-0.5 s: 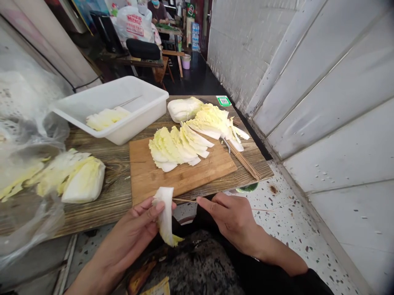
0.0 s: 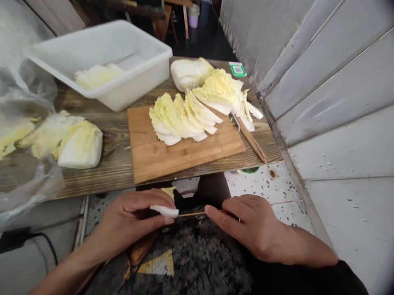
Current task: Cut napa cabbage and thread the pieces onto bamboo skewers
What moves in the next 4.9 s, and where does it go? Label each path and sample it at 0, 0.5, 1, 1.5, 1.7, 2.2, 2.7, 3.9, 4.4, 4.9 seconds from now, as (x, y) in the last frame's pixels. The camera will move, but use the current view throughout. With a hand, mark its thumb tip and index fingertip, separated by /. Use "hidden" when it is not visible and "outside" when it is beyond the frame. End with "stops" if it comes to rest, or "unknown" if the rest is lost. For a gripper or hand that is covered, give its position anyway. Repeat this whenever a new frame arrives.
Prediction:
bamboo skewer: (197, 214) (195, 223) (194, 225) (194, 224) (194, 224) (195, 224) (195, 225) (193, 224) (190, 222) (193, 203)
napa cabbage leaf piece: (166, 208) (166, 218) (166, 221) (165, 220) (165, 220) (165, 219) (166, 220) (175, 219) (176, 218) (179, 201)
left hand: (175, 218)/(174, 216) (174, 227)/(171, 222) (170, 229)/(168, 227) (169, 227)/(169, 226) (167, 229)/(168, 227) (167, 228)/(170, 226) (168, 230)/(171, 226) (181, 231)/(185, 223) (184, 228)/(187, 223) (181, 206)/(185, 190)
right hand: (225, 222)/(207, 209) (222, 229)/(205, 218) (218, 235)/(204, 221) (218, 234)/(203, 220) (219, 233)/(203, 220) (218, 234)/(204, 221) (221, 236)/(204, 221) (217, 235)/(201, 221) (209, 231)/(195, 219) (204, 204)/(197, 202)

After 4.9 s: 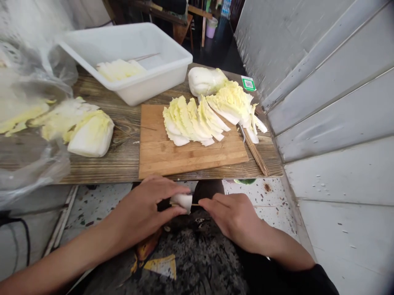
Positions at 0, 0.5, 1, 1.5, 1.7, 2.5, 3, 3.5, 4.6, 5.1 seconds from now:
bamboo skewer: (196, 205) (202, 220) (196, 207) (190, 195) (188, 190) (198, 179) (194, 188) (190, 189) (200, 199) (200, 230)
napa cabbage leaf piece: (183, 202) (192, 206) (198, 204) (205, 208) (215, 198) (223, 192) (211, 198) (212, 196) (226, 204) (226, 216)
napa cabbage leaf piece: (173, 129) (173, 129) (173, 129) (173, 129) (173, 129) (176, 133) (146, 189) (159, 195) (169, 195) (181, 205)
left hand: (184, 206)/(190, 192) (193, 218)/(192, 228) (199, 214)/(196, 224) (202, 208)/(202, 210) (167, 143)/(174, 142) (171, 116)/(176, 115) (141, 157)/(152, 143) (160, 173)/(163, 173) (172, 196)/(172, 187) (153, 226)/(171, 222)
right hand: (208, 208)/(200, 205) (221, 228)/(212, 230) (217, 232)/(211, 227) (216, 213)/(216, 220) (230, 207)/(221, 213) (230, 204)/(223, 207) (223, 201)/(218, 197) (218, 199)/(220, 208) (232, 210)/(237, 221) (242, 236)/(236, 244)

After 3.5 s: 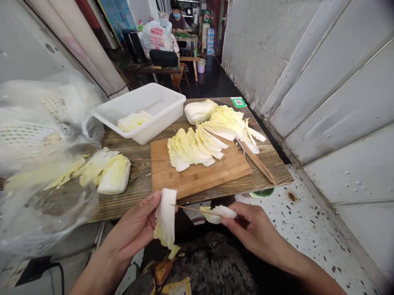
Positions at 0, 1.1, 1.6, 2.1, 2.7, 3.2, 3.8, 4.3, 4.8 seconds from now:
bamboo skewer: (196, 210) (207, 219) (209, 252) (212, 257) (211, 255) (207, 252) (204, 251) (267, 233) (209, 187)
napa cabbage leaf piece: (217, 214) (232, 221) (233, 234) (233, 237) (231, 236) (228, 234) (221, 232) (208, 224) (209, 206)
napa cabbage leaf piece: (167, 220) (175, 218) (188, 227) (187, 227) (188, 228) (186, 228) (188, 231) (199, 228) (199, 206)
left hand: (166, 199)/(170, 198) (177, 219)/(178, 211) (165, 252)/(181, 246) (157, 263)/(182, 253) (161, 265)/(187, 253) (168, 260)/(184, 251) (177, 258)/(188, 254) (193, 243)/(201, 250) unknown
right hand: (223, 216)/(227, 226) (238, 226)/(247, 238) (251, 253)/(248, 264) (255, 261)/(252, 280) (252, 257)/(249, 277) (246, 254)/(243, 274) (240, 249)/(238, 268) (217, 245)/(216, 256) (219, 197)/(227, 203)

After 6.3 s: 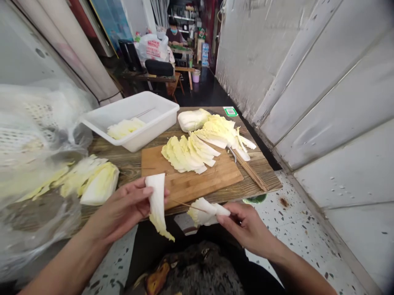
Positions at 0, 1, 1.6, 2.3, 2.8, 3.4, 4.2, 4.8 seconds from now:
bamboo skewer: (192, 207) (189, 220) (190, 219) (191, 219) (194, 219) (195, 222) (196, 273) (196, 275)
napa cabbage leaf piece: (214, 213) (220, 221) (223, 221) (224, 221) (226, 221) (226, 222) (225, 244) (224, 247)
napa cabbage leaf piece: (201, 211) (205, 222) (207, 222) (207, 222) (211, 223) (210, 224) (213, 253) (213, 256)
napa cabbage leaf piece: (157, 203) (163, 218) (165, 218) (165, 217) (167, 212) (173, 214) (178, 241) (177, 243)
left hand: (153, 190)/(161, 183) (161, 214)/(167, 212) (161, 213)/(167, 215) (163, 214)/(169, 214) (167, 219)/(170, 212) (176, 222)/(178, 217) outside/(178, 277) unknown
right hand: (217, 215)/(221, 225) (221, 225)/(227, 238) (223, 225)/(233, 239) (224, 224)/(235, 238) (226, 225)/(239, 239) (228, 227)/(239, 240) (246, 269)/(232, 269) (247, 271)/(232, 272)

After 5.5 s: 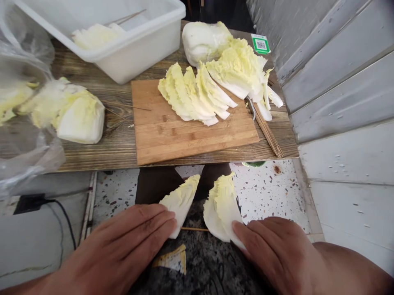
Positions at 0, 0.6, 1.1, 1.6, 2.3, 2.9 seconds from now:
bamboo skewer: (197, 229) (286, 213) (210, 120) (220, 129) (232, 140) (192, 157)
napa cabbage leaf piece: (230, 209) (211, 199) (208, 162) (221, 161) (239, 162) (232, 178)
napa cabbage leaf piece: (215, 216) (199, 203) (198, 159) (215, 154) (228, 156) (219, 174)
napa cabbage leaf piece: (180, 205) (183, 197) (188, 154) (208, 146) (216, 152) (204, 170)
napa cabbage leaf piece: (171, 98) (171, 98) (171, 98) (171, 98) (164, 104) (159, 163)
left hand: (133, 255)/(175, 229) (168, 242)/(198, 227) (162, 150)/(159, 127) (170, 124)/(176, 123) (166, 107)/(170, 102) (167, 146)/(173, 149)
right hand: (251, 248)/(227, 237) (223, 222)/(221, 229) (230, 151)/(234, 163) (246, 153)/(247, 166) (250, 163)/(248, 175) (239, 177)/(245, 188)

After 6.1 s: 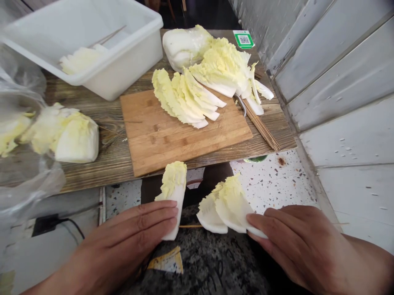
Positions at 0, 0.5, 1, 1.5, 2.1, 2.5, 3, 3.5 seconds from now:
bamboo skewer: (192, 226) (189, 226) (193, 212) (201, 229) (195, 247) (195, 243) (194, 239) (201, 230)
napa cabbage leaf piece: (243, 206) (237, 208) (241, 200) (241, 210) (236, 216) stops
napa cabbage leaf piece: (228, 210) (222, 211) (226, 204) (225, 210) (225, 220) (224, 219) (222, 218) (222, 215)
napa cabbage leaf piece: (211, 214) (205, 214) (209, 206) (211, 211) (212, 225) (211, 223) (208, 221) (210, 217)
napa cabbage leaf piece: (172, 198) (175, 200) (172, 212) (168, 232) (160, 225) (160, 222) (159, 219) (156, 236)
left hand: (149, 242)/(180, 225) (157, 239)/(181, 225) (173, 215)/(181, 197) (174, 233)/(182, 232) (160, 257)/(177, 249) unknown
right hand: (263, 241)/(252, 238) (252, 236)/(249, 248) (241, 208)/(249, 215) (245, 218)/(251, 223) (258, 235)/(245, 228) (258, 239)/(244, 229) (254, 236)/(239, 230) (253, 232)/(239, 225)

